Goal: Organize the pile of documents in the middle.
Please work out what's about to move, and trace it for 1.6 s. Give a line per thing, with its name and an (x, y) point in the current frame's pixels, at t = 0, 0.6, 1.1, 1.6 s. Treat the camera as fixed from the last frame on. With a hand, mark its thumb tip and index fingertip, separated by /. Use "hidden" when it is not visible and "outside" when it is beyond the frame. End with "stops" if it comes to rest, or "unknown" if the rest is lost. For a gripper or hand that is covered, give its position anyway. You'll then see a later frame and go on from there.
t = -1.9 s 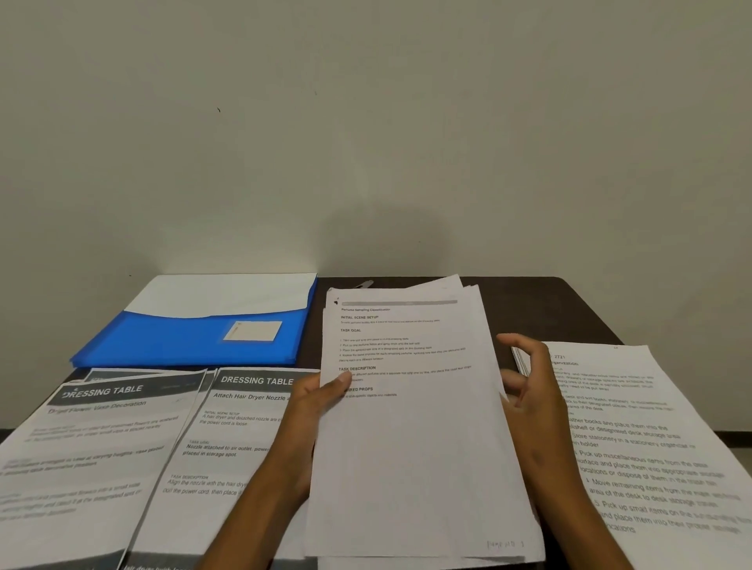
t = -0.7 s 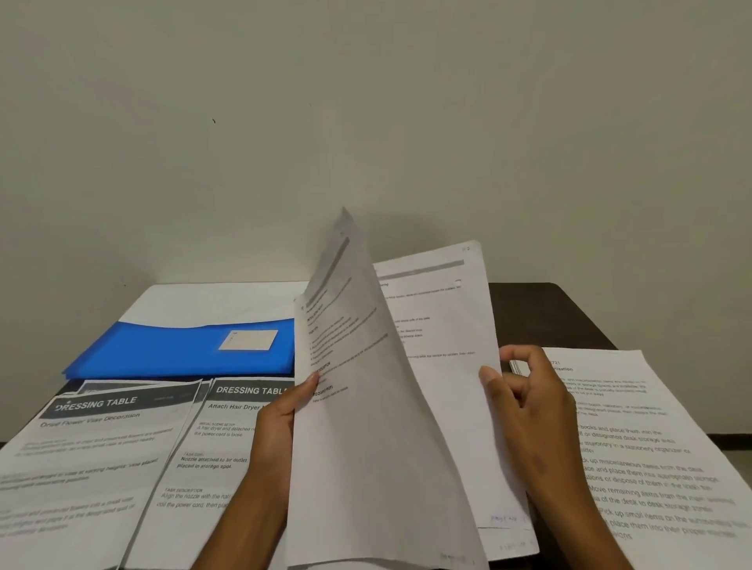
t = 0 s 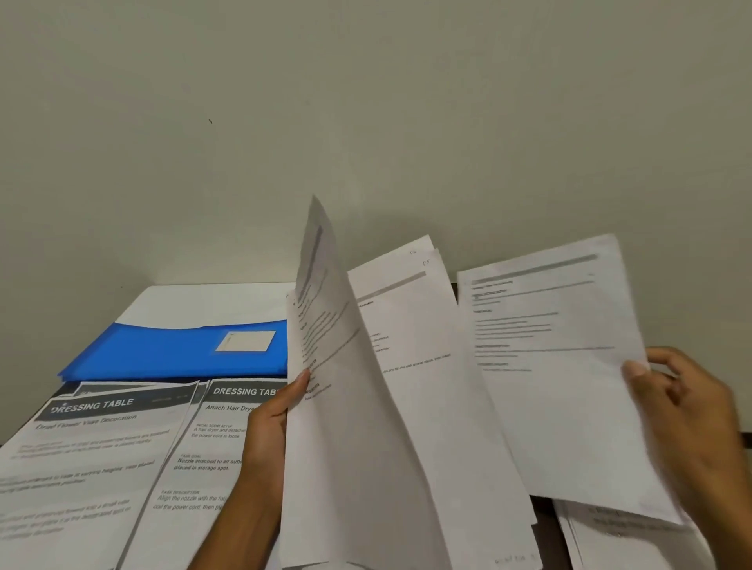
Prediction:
printed white sheet: (562, 378) (524, 389) (508, 389) hidden
right hand: (636, 365)/(621, 365) (590, 373)/(575, 373) (535, 369)/(525, 364) (470, 371)/(479, 393)

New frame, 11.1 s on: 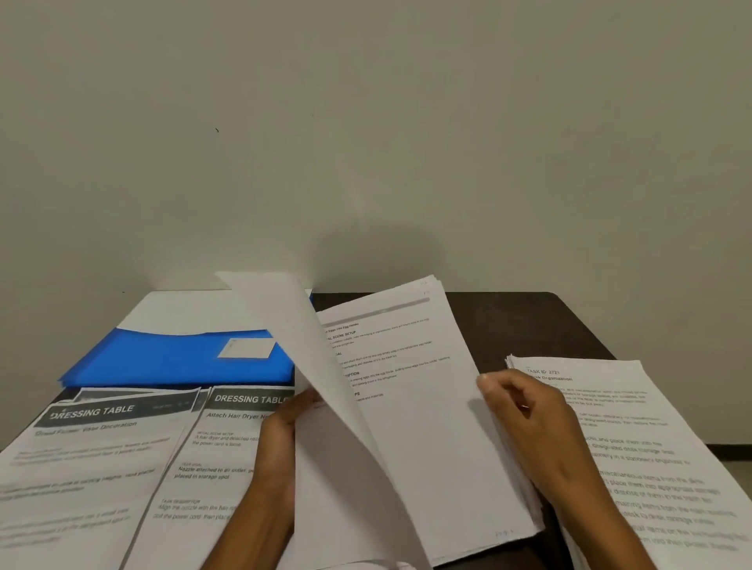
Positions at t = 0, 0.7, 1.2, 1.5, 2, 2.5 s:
printed white sheet: hidden (481, 368) (490, 386) hidden hidden hidden
left hand: (323, 398)/(335, 398) (322, 384)/(335, 375) (328, 380)/(341, 376) (329, 381)/(336, 372) (321, 381)/(327, 371) (320, 380)/(327, 371)
right hand: (481, 380)/(483, 400) (527, 373)/(531, 376) (518, 372)/(515, 371) (457, 383)/(456, 381) (475, 391)/(479, 383) (479, 395)/(491, 396)

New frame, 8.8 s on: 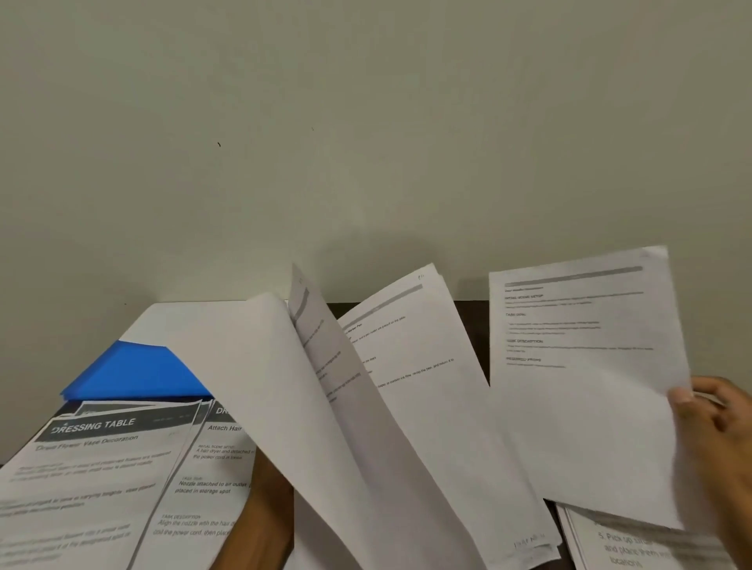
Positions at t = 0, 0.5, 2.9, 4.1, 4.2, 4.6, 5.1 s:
printed white sheet: (520, 381) (509, 392) hidden hidden hidden hidden hidden

